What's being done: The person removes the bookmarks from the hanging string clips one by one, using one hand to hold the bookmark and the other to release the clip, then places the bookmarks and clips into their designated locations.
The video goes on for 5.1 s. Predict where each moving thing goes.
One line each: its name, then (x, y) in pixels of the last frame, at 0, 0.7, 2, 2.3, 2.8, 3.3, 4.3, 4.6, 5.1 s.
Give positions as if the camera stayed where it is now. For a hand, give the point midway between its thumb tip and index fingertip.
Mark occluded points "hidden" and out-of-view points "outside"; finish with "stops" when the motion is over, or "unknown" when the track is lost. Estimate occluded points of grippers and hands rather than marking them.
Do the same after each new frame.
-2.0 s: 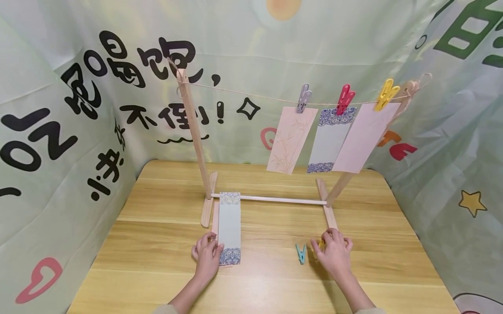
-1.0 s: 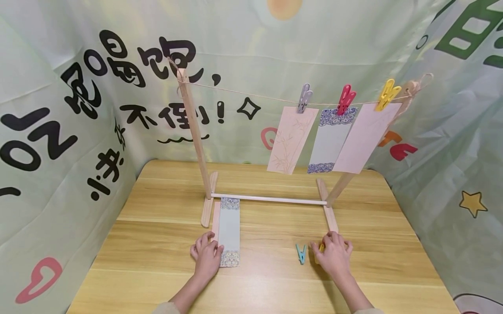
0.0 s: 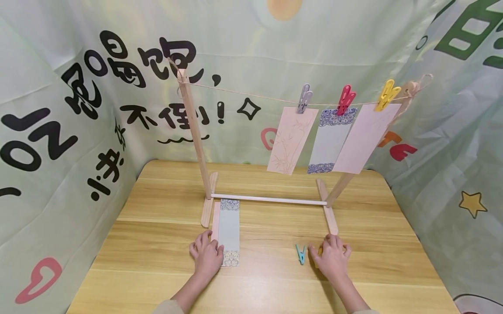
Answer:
left hand: (224, 252) (224, 249) (223, 248) (223, 248) (223, 248) (226, 241) (239, 214) (242, 208) (246, 196)
right hand: (320, 251) (319, 252) (319, 253) (319, 252) (320, 251) (322, 245) (326, 213) (325, 205) (329, 182)

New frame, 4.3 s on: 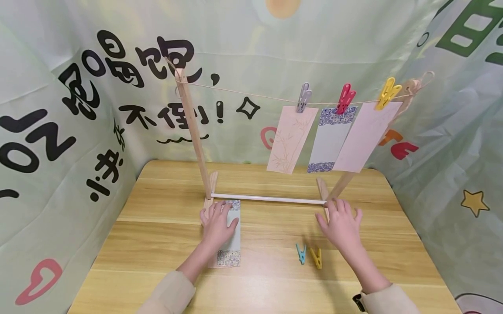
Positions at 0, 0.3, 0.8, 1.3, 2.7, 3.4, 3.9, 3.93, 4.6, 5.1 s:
left hand: (239, 214) (242, 208) (246, 196) (254, 183) (270, 158) (276, 154) (278, 155) (278, 155) (280, 160) (276, 161)
right hand: (326, 213) (326, 204) (329, 182) (336, 158) (333, 101) (316, 88) (311, 87) stops

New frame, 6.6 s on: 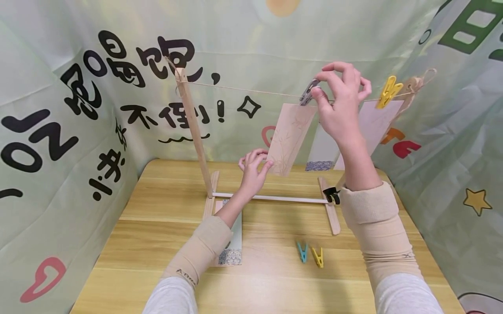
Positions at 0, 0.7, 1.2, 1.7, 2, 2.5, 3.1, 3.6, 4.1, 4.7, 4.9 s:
pink bookmark with bamboo pattern: (290, 140) (289, 138) (287, 139) (284, 142) (281, 146) (278, 150) (274, 161) (267, 171) (259, 181) (254, 194) (252, 200)
gray clothespin: (308, 92) (315, 86) (321, 88) (327, 97) (328, 108) (328, 128) (328, 153) (324, 170) (324, 185) (326, 203) (327, 209)
left hand: (277, 161) (276, 160) (276, 162) (273, 165) (271, 168) (268, 174) (264, 184) (259, 194) (253, 203) (249, 216) (247, 221)
right hand: (316, 83) (324, 76) (331, 76) (336, 91) (336, 102) (334, 126) (333, 151) (328, 171) (325, 186) (327, 205) (329, 209)

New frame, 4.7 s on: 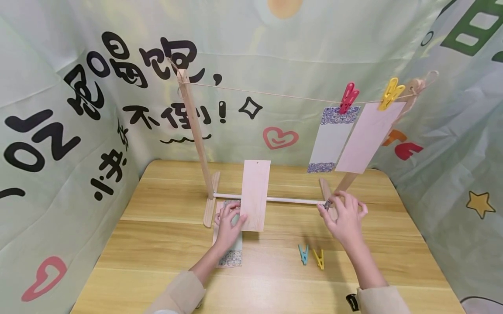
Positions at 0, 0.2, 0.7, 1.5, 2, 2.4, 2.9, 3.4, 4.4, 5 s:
pink bookmark with bamboo pattern: (255, 195) (253, 201) (249, 211) (246, 225) (244, 229) (244, 231) (243, 233) stops
gray clothespin: (328, 204) (329, 210) (329, 224) (332, 241) (333, 248) (334, 251) (335, 254) (334, 255) hidden hidden
left hand: (250, 217) (248, 222) (245, 233) (244, 245) (242, 250) (242, 253) (241, 253) (239, 254) (237, 248) (237, 248)
right hand: (328, 206) (330, 211) (330, 226) (332, 241) (334, 249) (335, 253) stops

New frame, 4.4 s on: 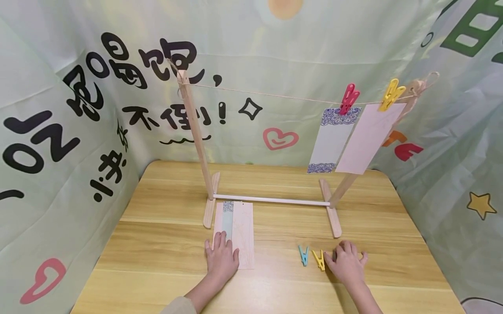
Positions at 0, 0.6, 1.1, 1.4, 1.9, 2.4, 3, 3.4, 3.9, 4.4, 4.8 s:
left hand: (237, 249) (237, 250) (238, 249) (239, 247) (245, 235) (256, 215) (265, 198) (273, 187) (286, 175) (298, 167) (306, 163)
right hand: (335, 257) (335, 256) (335, 258) (335, 257) (340, 245) (347, 222) (358, 192) (363, 172) (375, 146) (381, 117) (378, 101)

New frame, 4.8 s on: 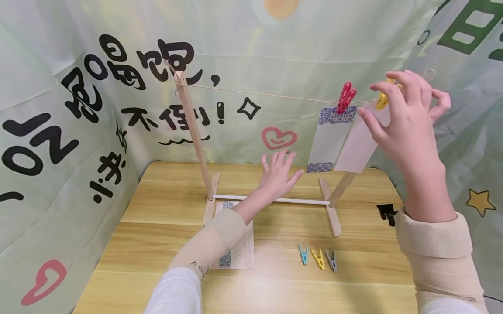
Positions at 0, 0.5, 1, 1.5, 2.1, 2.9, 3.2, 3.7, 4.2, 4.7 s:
red clothespin: (346, 98) (346, 98) (346, 98) (345, 98) (344, 100) (344, 100) (344, 98) (345, 96) (350, 91) (357, 89)
left hand: (305, 162) (312, 160) (314, 158) (317, 158) (315, 163) (314, 164) (314, 164) (313, 163) stops
right hand: (374, 100) (364, 94) (357, 89) (352, 87) (354, 88) (354, 89) (353, 89) (356, 85) (365, 77) (376, 76)

